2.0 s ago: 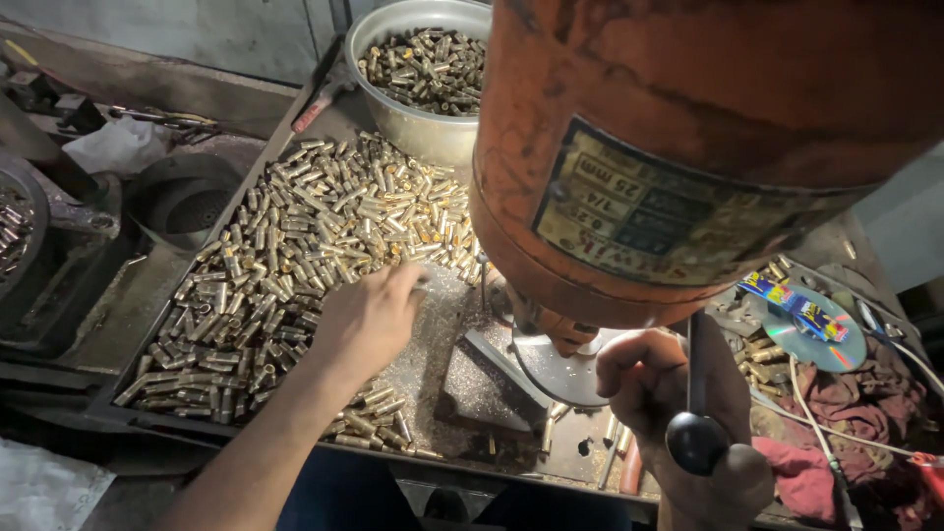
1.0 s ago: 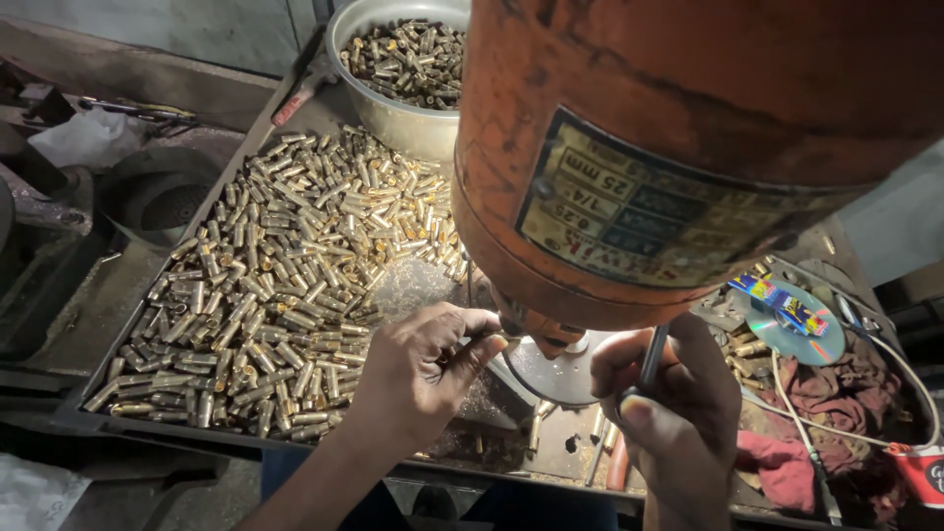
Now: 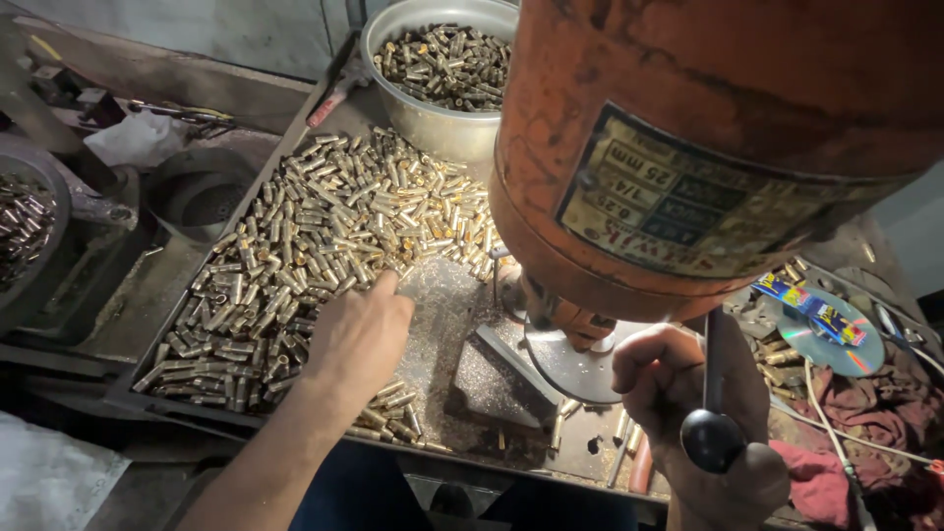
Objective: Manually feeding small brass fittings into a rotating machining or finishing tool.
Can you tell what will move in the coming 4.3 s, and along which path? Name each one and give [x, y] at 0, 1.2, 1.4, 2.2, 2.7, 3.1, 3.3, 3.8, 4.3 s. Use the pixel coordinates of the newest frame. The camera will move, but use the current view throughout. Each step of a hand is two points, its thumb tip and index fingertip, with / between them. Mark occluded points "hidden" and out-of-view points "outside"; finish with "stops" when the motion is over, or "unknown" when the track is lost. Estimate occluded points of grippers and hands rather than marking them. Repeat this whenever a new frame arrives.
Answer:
feed lever with black ball knob: [711, 428] [704, 416] [675, 395] [706, 421] [713, 419] [729, 418] [728, 416] [717, 418] [669, 385]
small brass fitting: hidden [529, 321] [529, 328] [488, 305] hidden hidden hidden hidden hidden
small brass fitting: hidden hidden hidden hidden hidden [441, 287] [497, 317] [537, 327] [533, 331]
left hand: [390, 316]/[387, 321] [521, 333]/[519, 310] [523, 336]/[517, 316] [467, 305]/[467, 304] [402, 294]/[404, 293] [442, 298]/[445, 290] [490, 313]/[491, 306] [530, 336]/[526, 315] [529, 342]/[523, 318]
right hand: [768, 450]/[674, 319] [714, 408]/[747, 251] [659, 385]/[719, 249] [761, 450]/[755, 217] [768, 477]/[751, 227] [780, 479]/[763, 225] [793, 478]/[772, 223] [761, 455]/[781, 217] [649, 391]/[770, 228]

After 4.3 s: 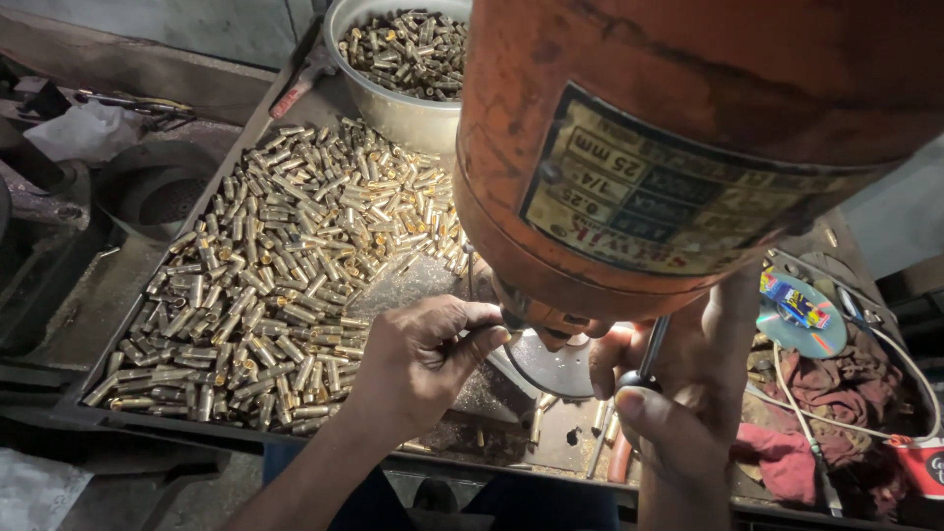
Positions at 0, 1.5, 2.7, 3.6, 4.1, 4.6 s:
feed lever with black ball knob: [642, 381] [694, 400] [638, 371] [699, 417] [696, 423] [670, 414]
small brass fitting: hidden hidden hidden hidden [462, 296] [509, 327]
left hand: [503, 338]/[497, 314] [400, 270]/[406, 272] [500, 333]/[495, 316] [376, 257]/[383, 266] [445, 309]/[466, 300] [505, 337]/[495, 318]
right hand: [621, 387]/[741, 220] outside/[729, 420] [629, 394]/[731, 231] [752, 445]/[703, 241] [703, 354]/[632, 283] [683, 429]/[723, 232]

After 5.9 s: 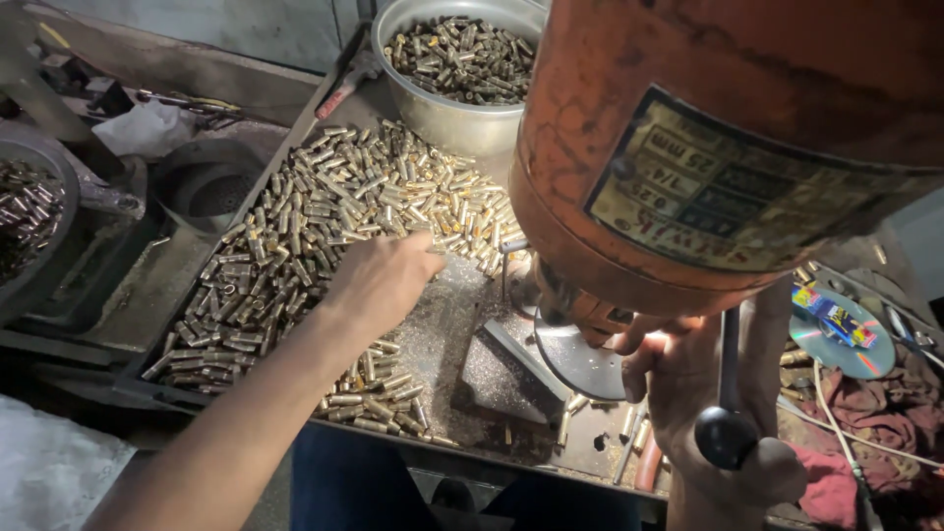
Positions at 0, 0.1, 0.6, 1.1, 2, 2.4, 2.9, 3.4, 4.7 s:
small brass fitting: [437, 249] [440, 248] [510, 321] [535, 330] hidden hidden hidden hidden hidden
small brass fitting: hidden hidden hidden hidden hidden hidden [474, 219] [518, 319] [532, 331]
left hand: [427, 265]/[419, 269] [419, 270]/[418, 271] [496, 325]/[506, 316] [528, 339]/[524, 320] [471, 294]/[483, 286] [466, 235]/[473, 232] [465, 212]/[467, 220] [496, 304]/[508, 338] [526, 340]/[527, 317]
right hand: [767, 426]/[695, 263] [717, 358]/[664, 279] [767, 455]/[726, 255] [756, 463]/[751, 236] [793, 475]/[745, 247] [797, 459]/[725, 244] [760, 400]/[688, 263] [806, 474]/[751, 246] [744, 445]/[738, 249]

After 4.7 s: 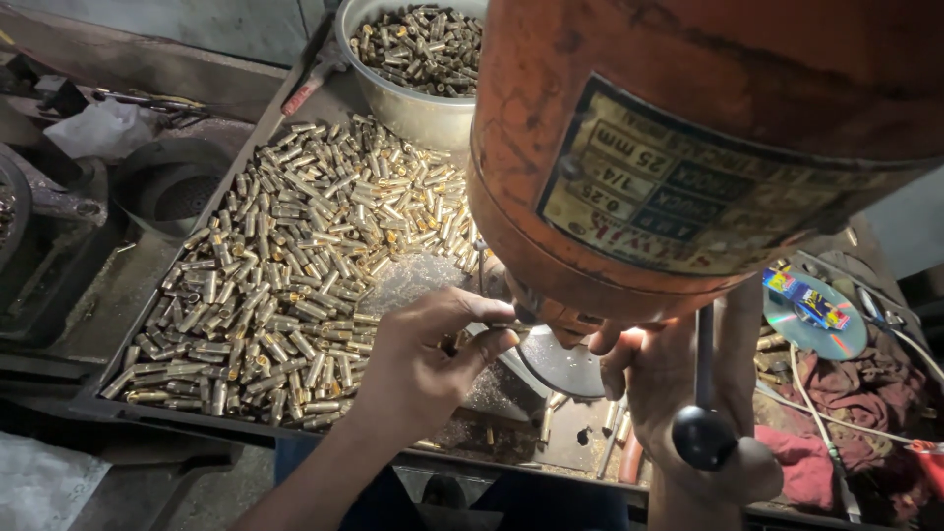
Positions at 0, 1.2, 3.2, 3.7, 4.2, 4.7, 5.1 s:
feed lever with black ball knob: [704, 425] [716, 420] [767, 407] [745, 419] [713, 437] [755, 421] [769, 395]
left hand: [509, 336]/[510, 313] [481, 303]/[481, 294] [434, 14]/[428, 51] outside [228, 295]/[214, 273] [294, 261]/[255, 214] [344, 281]/[320, 235]
right hand: [730, 446]/[725, 239] [736, 443]/[662, 308] unknown

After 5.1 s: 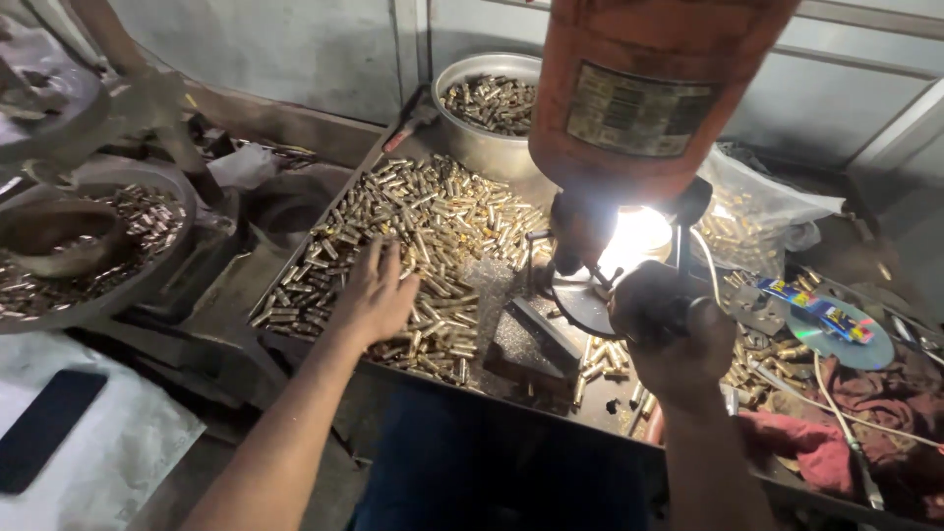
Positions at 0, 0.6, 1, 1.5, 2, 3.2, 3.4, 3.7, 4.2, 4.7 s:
feed lever with black ball knob: [681, 305] [692, 348] [676, 358] [662, 347] [659, 341] [660, 348] [664, 348] [661, 344] [663, 347] [651, 343]
small brass fitting: hidden hidden hidden [492, 322] [541, 296] [534, 299] hidden hidden hidden hidden
small brass fitting: hidden hidden hidden hidden hidden hidden hidden hidden [497, 294] [537, 298]
left hand: [414, 279]/[399, 249] [452, 261]/[451, 239] [452, 281]/[442, 279] [492, 306]/[492, 314] [537, 301]/[535, 287] [529, 303]/[528, 291] [468, 281]/[472, 283] [479, 317]/[482, 307] [497, 307]/[496, 298] [531, 304]/[530, 291]
right hand: [715, 304]/[623, 305] [750, 355]/[633, 347] [720, 371]/[633, 345] [701, 353]/[648, 303] [698, 345]/[666, 276] [689, 349]/[646, 293] [690, 347]/[639, 297] [689, 343]/[629, 299] [697, 349]/[629, 303] [675, 340]/[659, 283]

